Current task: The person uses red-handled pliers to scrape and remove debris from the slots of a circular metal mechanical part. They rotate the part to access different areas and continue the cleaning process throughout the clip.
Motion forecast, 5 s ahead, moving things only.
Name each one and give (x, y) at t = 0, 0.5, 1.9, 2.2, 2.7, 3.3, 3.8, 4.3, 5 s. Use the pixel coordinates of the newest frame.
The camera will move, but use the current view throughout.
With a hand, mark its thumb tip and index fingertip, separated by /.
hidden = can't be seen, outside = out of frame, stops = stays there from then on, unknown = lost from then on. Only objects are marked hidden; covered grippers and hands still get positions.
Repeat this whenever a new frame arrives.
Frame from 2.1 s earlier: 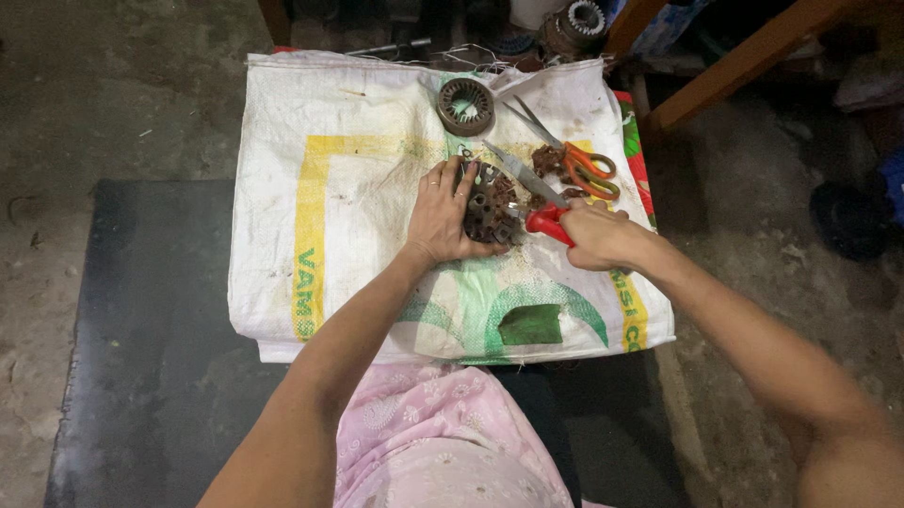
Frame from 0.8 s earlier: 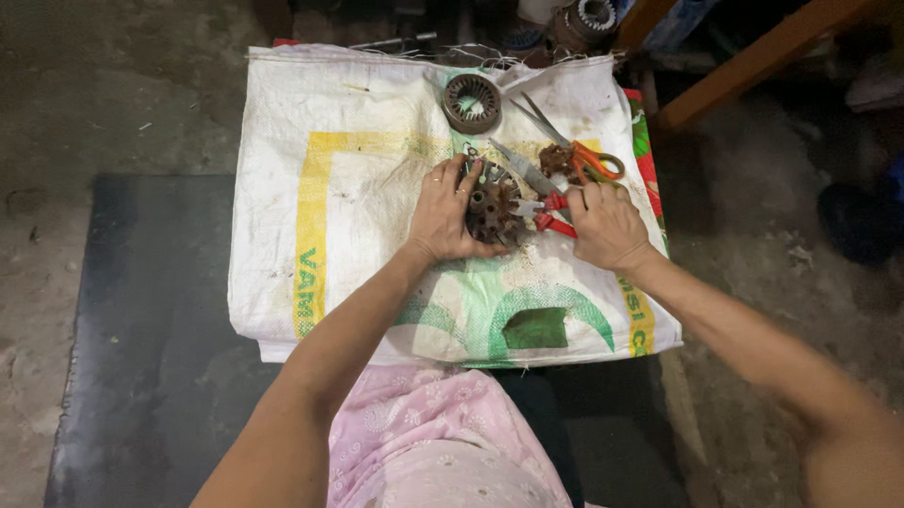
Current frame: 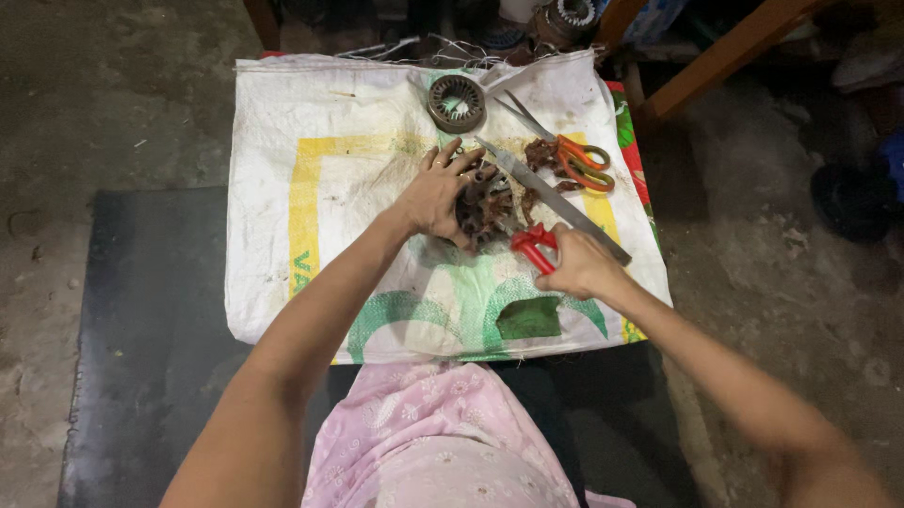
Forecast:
red-handled pliers: (531, 244) (527, 237) (511, 248) (511, 240) (512, 241) stops
slotted circular metal part with shaft: (482, 206) (467, 203) (459, 186) (459, 186) (458, 187) (462, 189) stops
left hand: (466, 260)/(493, 166) (486, 204)/(472, 161) (469, 172)/(455, 137) (470, 170)/(457, 136) (473, 175)/(458, 137) (477, 182)/(461, 135) (489, 177)/(478, 144) (488, 177)/(478, 142) (489, 172)/(470, 137)
right hand: (543, 286)/(558, 252) (514, 279)/(553, 233) (531, 261)/(498, 244) (533, 250)/(516, 249) (540, 240)/(510, 239) (528, 250)/(504, 239) (518, 265)/(511, 268) (520, 276)/(525, 268) (532, 269)/(535, 258)

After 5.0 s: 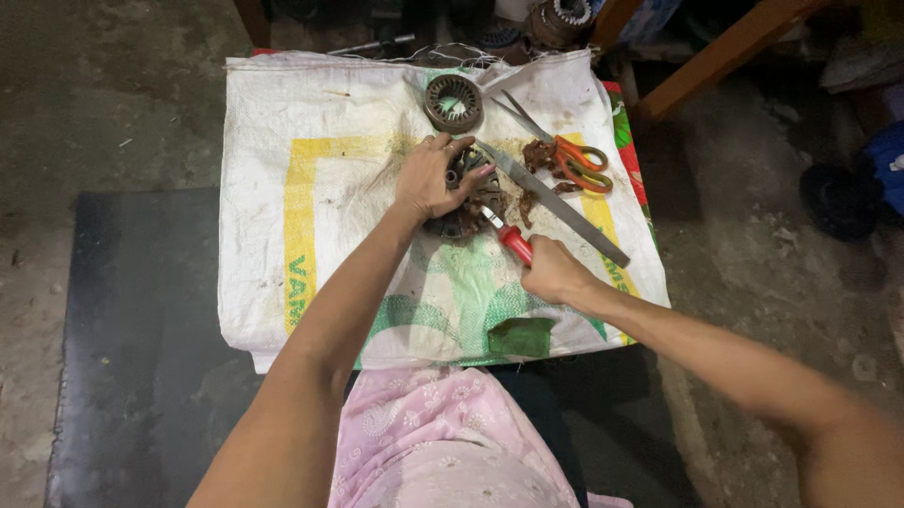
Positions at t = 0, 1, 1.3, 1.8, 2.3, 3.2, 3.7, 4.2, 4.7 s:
red-handled pliers: (517, 246) (513, 215) (568, 186) (564, 190) (577, 187) (533, 181) (579, 146) (569, 182) (568, 186)
slotted circular metal part with shaft: (463, 196) (458, 187) (458, 184) (454, 181) (453, 183) (451, 189) (446, 192) (472, 167) (473, 158)
left hand: (486, 173)/(466, 137) (469, 150)/(445, 133) (475, 160)/(443, 132) (454, 238)/(438, 129) (470, 232)/(418, 143) (473, 151)/(464, 143) (468, 143)/(456, 144) (493, 136)/(472, 131) (494, 149)/(468, 140)
right hand: (531, 271)/(533, 260) (532, 243)/(540, 211) (564, 221)/(569, 198) (576, 195)/(544, 201) (583, 194)/(557, 197) (528, 204)/(537, 203) (558, 174)/(579, 175) (550, 212)/(555, 203) (552, 213)/(555, 200)

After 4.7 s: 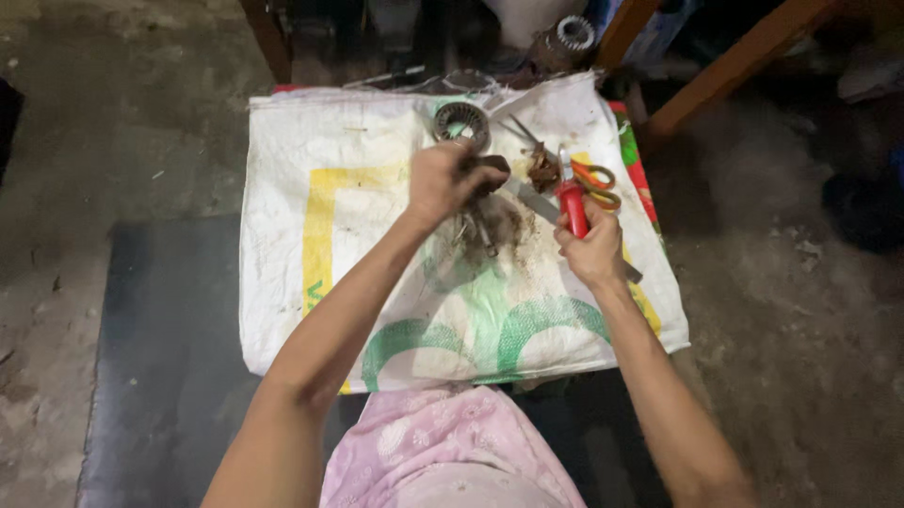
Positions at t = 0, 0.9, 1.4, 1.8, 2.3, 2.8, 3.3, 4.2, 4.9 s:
red-handled pliers: (572, 203) (545, 242) (545, 242) (545, 242) (533, 229) (553, 223) (550, 230) (539, 217) (541, 230)
slotted circular metal part with shaft: (477, 181) (460, 223) stops
green sandpaper piece: (528, 357) (528, 357) (600, 364) (523, 170) (501, 166) stops
left hand: (498, 171)/(473, 163) (460, 177)/(449, 191) (450, 161)/(441, 191) (439, 165)/(431, 196) (450, 176)/(446, 186) (449, 177)/(448, 181) (450, 180)/(450, 181) stops
right hand: (558, 231)/(561, 218) (531, 383)/(565, 349) (625, 377)/(622, 369) (550, 204)/(570, 198) (528, 257)/(547, 237) (554, 248)/(556, 239) (582, 257)/(569, 236) (568, 239)/(575, 233) (569, 251)/(553, 236)

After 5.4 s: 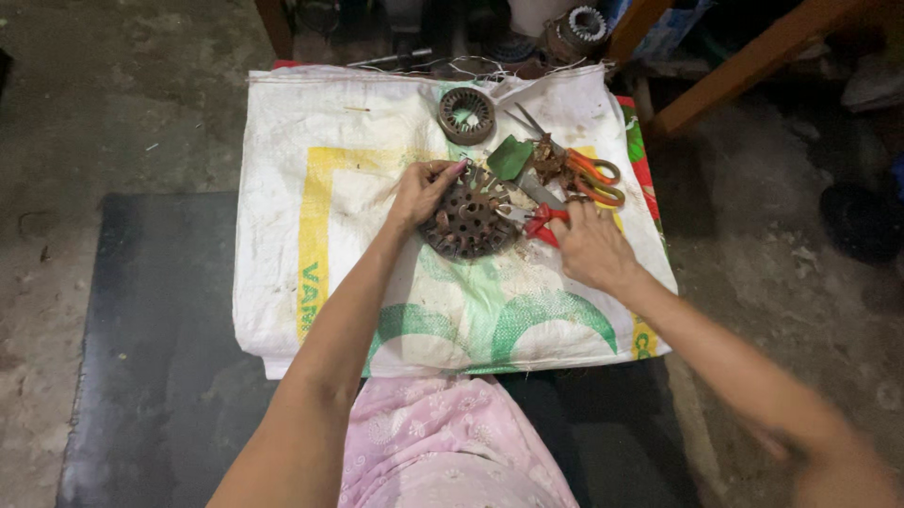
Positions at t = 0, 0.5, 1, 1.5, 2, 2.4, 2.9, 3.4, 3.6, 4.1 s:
red-handled pliers: (545, 223) (549, 206) (548, 204) (544, 218) (545, 229) (539, 233) (551, 220) (552, 208) (545, 203) (548, 215)
right hand: (568, 248)/(563, 231) (576, 230)/(548, 226) (555, 219)/(561, 221) (570, 245)/(568, 235) (569, 250)/(569, 225) (558, 252)/(563, 226) (587, 252)/(569, 246) (572, 232)/(571, 221) (566, 226)/(566, 226) (565, 237)/(558, 228)

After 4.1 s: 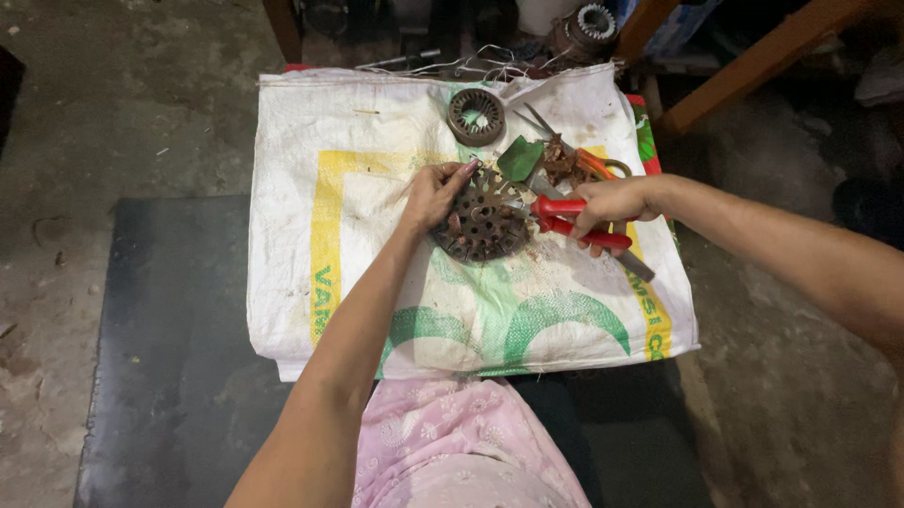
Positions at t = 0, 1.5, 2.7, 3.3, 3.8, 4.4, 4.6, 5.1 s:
red-handled pliers: (558, 216) (555, 222) (548, 242) (539, 247) (555, 215) (584, 202) (585, 189) (559, 196)
right hand: (576, 239)/(568, 229) (581, 244)/(576, 238) (572, 267)/(560, 246) (541, 272)/(554, 253) (569, 212)/(576, 209) (607, 226)/(594, 201) (598, 220)/(601, 202) (577, 218)/(579, 206)

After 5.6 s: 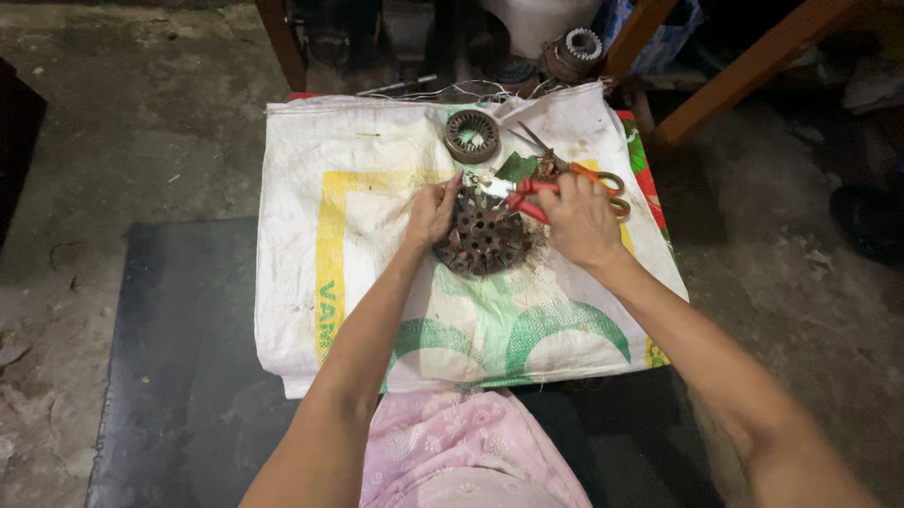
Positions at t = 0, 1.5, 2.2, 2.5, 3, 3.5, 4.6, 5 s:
red-handled pliers: (530, 198) (561, 231) (559, 215) (556, 210) (548, 200) (554, 215) (556, 225) (547, 215)
left hand: (457, 173)/(453, 199) (473, 185)/(463, 193) (472, 185)/(468, 186) (473, 185)/(469, 186) (473, 185)/(471, 185) (477, 183)/(468, 191) (468, 181)/(462, 198) (469, 181)/(460, 199)
right hand: (553, 216)/(548, 199) (596, 255)/(577, 238) (606, 238)/(570, 209) (598, 226)/(571, 200) (589, 208)/(565, 192) (590, 228)/(572, 209) (590, 247)/(584, 224) (586, 243)/(573, 216)

